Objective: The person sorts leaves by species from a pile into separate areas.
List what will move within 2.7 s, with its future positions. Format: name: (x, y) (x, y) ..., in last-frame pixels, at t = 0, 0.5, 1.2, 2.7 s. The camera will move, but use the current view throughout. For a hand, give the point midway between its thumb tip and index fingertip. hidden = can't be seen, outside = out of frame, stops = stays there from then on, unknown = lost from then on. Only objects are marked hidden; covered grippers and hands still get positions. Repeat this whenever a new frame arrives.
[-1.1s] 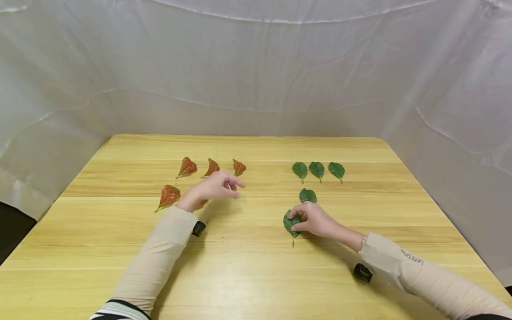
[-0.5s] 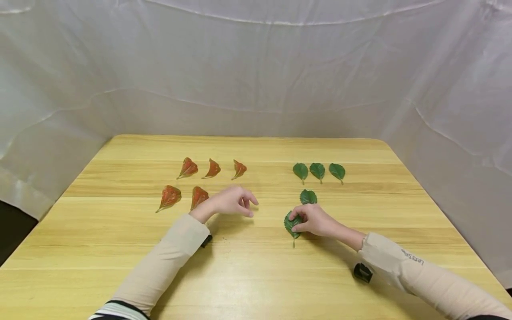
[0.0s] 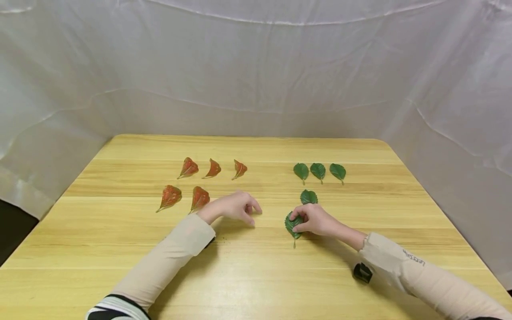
green leaf: (294, 225) (297, 223) (320, 195) (328, 199)
right hand: (293, 226) (296, 222) (321, 192) (329, 192)

